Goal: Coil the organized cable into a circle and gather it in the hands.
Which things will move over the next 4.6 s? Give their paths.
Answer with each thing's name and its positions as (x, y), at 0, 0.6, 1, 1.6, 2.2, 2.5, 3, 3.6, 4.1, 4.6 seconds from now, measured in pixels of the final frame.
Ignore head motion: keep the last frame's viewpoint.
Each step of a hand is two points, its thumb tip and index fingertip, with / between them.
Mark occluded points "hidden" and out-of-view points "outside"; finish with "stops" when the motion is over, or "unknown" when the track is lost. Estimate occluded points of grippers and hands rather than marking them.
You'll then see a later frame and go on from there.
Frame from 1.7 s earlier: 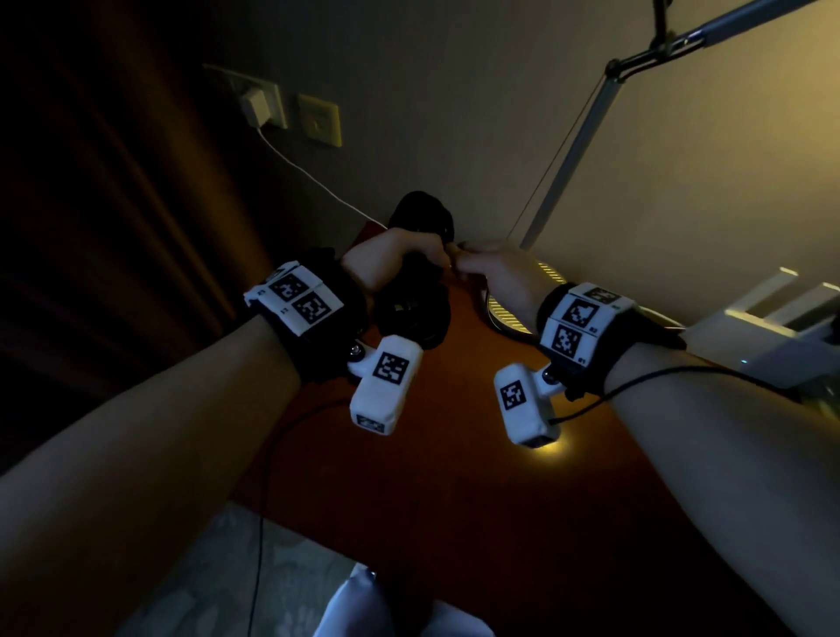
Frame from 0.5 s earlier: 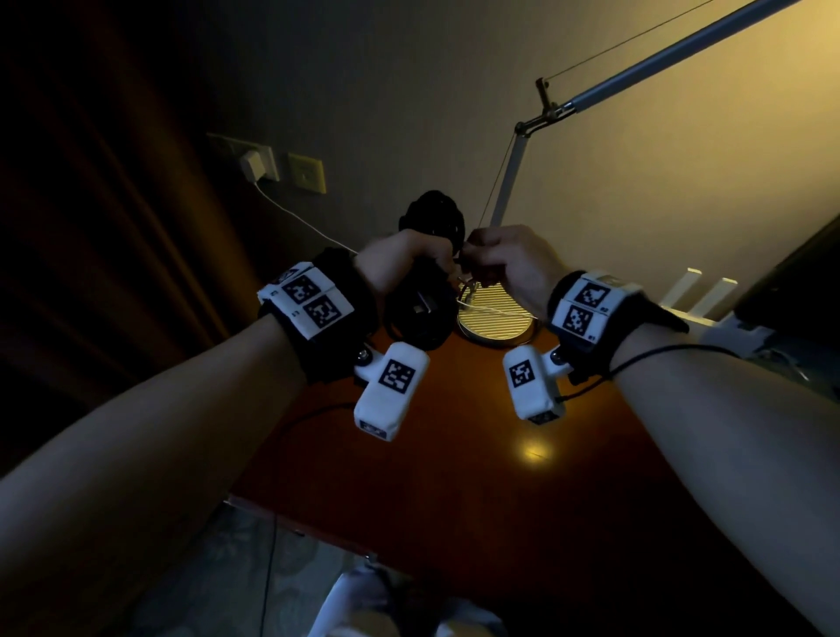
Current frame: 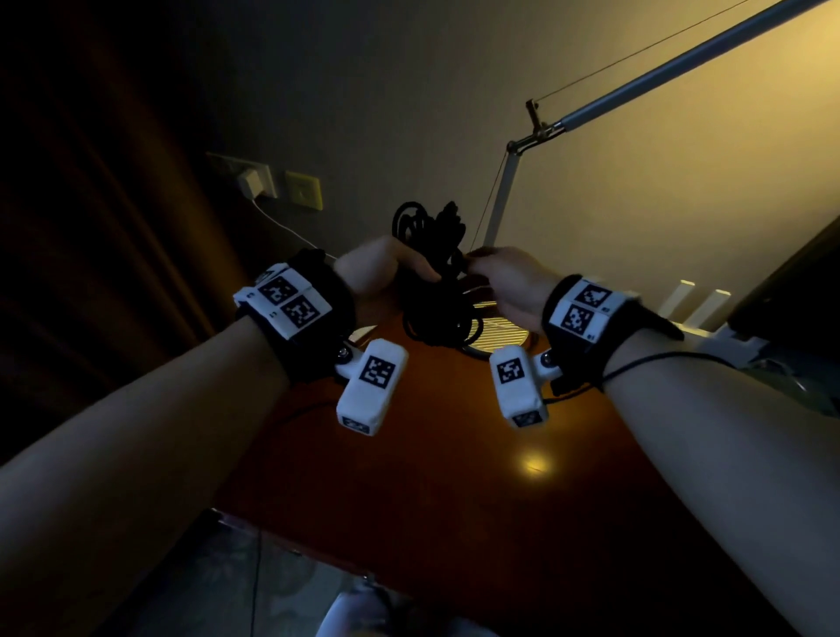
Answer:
coiled black cable: (437, 273) (434, 274) (447, 277) (442, 291) (443, 283) (443, 286) (435, 294) (432, 293) stops
left hand: (430, 281)/(445, 277) (437, 301)/(436, 250) (418, 291)/(422, 284) (418, 282)/(421, 290) (407, 272)/(422, 286) (407, 291)/(419, 302) (399, 275)/(414, 290) (403, 272)/(408, 288) (403, 271)/(407, 286) (393, 277)/(403, 290)
right hand: (461, 266)/(455, 278) (429, 289)/(420, 259) (442, 292)/(441, 265) (442, 311)/(439, 283) (448, 301)/(442, 270) (449, 305)/(439, 271) (445, 307)/(442, 286) (439, 308)/(433, 283) (437, 311)/(426, 276) (433, 307)/(424, 276)

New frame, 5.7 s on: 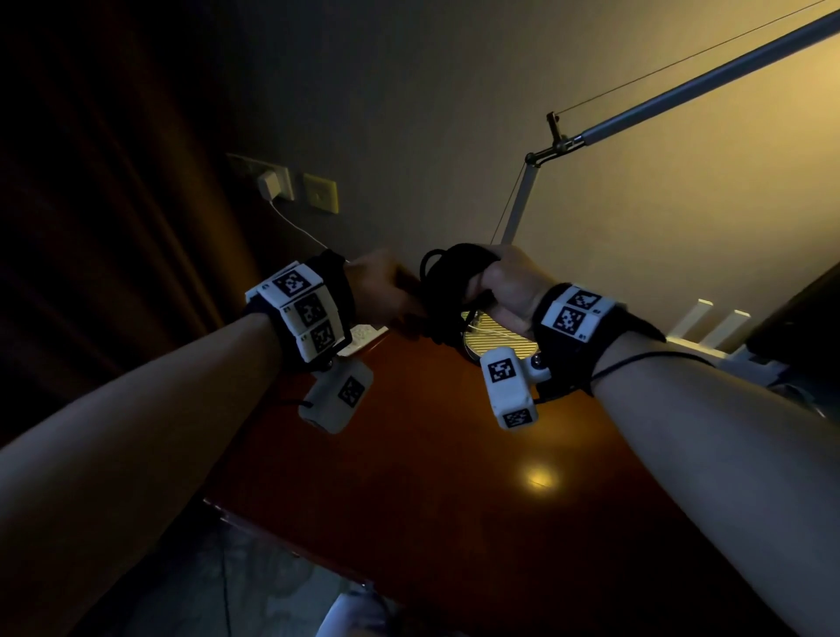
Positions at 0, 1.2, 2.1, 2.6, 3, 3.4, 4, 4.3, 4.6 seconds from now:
coiled black cable: (449, 289) (433, 309) (455, 342) (459, 341) (453, 342) (451, 326) (397, 321) (351, 318) (289, 301)
left hand: (429, 312)/(434, 312) (396, 311)/(397, 306) (418, 322)/(419, 317) (431, 321)/(421, 325) (427, 322)/(426, 326) (427, 293)/(427, 297) (396, 278)/(421, 289) (363, 284)/(375, 298) (295, 274)/(304, 282)
right hand: (465, 302)/(440, 271) (438, 303)/(440, 313) (435, 314)/(435, 319) (437, 310)/(439, 319) (435, 309)/(428, 313) (442, 295)/(434, 298) (400, 293)/(395, 277) (360, 299)/(366, 288) (296, 284)/(300, 273)

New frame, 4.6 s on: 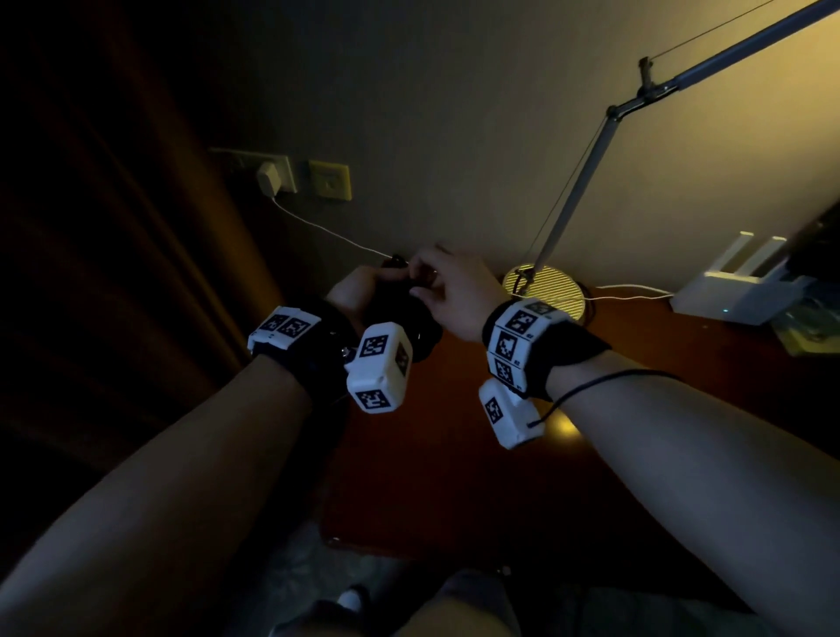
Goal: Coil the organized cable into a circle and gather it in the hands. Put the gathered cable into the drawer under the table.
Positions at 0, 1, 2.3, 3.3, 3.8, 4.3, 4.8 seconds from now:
coiled black cable: (407, 310) (361, 334) (521, 564) outside outside outside outside
wooden drawer with ring pull: hidden hidden (498, 608) (498, 608) (498, 608) (509, 594) (502, 601)
left hand: (409, 279)/(420, 286) (375, 299)/(387, 307) (539, 495)/(546, 527) (531, 608)/outside (515, 584)/(513, 587) (497, 587)/(502, 597) (504, 604)/(499, 613)
right hand: (412, 290)/(412, 276) (373, 306)/(378, 302) (540, 530)/(558, 537) outside/(528, 633) (547, 600)/(537, 609) (564, 610)/(555, 620) (595, 635)/(575, 631)

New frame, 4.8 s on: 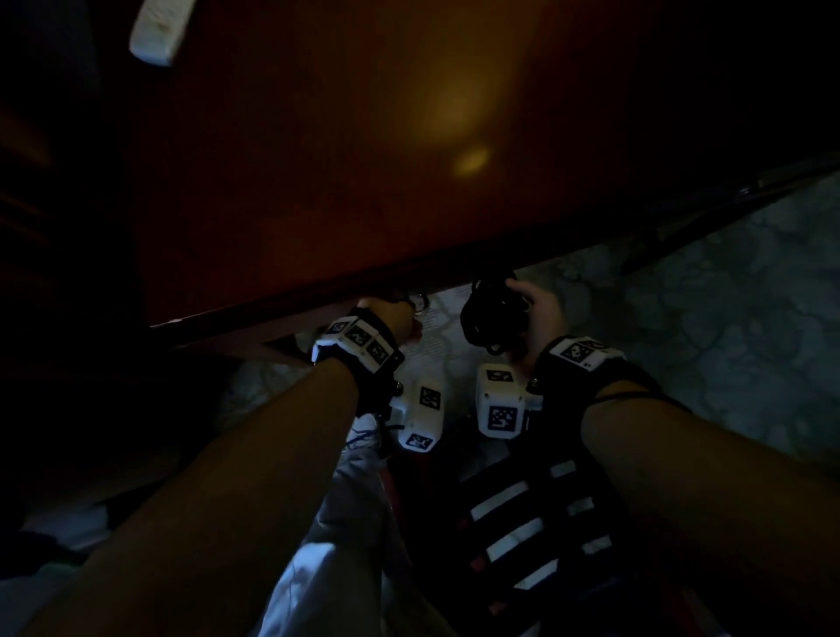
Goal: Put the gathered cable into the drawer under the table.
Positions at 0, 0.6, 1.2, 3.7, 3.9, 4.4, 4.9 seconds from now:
coiled black cable: (493, 315) (529, 349) (351, 320) (315, 300) hidden hidden hidden
wooden drawer with ring pull: (400, 297) (393, 344) (332, 353) (314, 349) (309, 339) (297, 310) (289, 300)
left hand: (413, 308)/(414, 321) (425, 344)/(430, 361) (313, 340)/(313, 375) (198, 375)/(203, 388) (181, 342)/(184, 358) (167, 279)/(198, 291) (165, 249)/(185, 272)
right hand: (503, 282)/(485, 291) (552, 301)/(545, 324) (376, 276)/(387, 302) (390, 330)/(394, 333) (377, 301)/(390, 316) (345, 219)/(378, 256) (331, 203)/(369, 225)

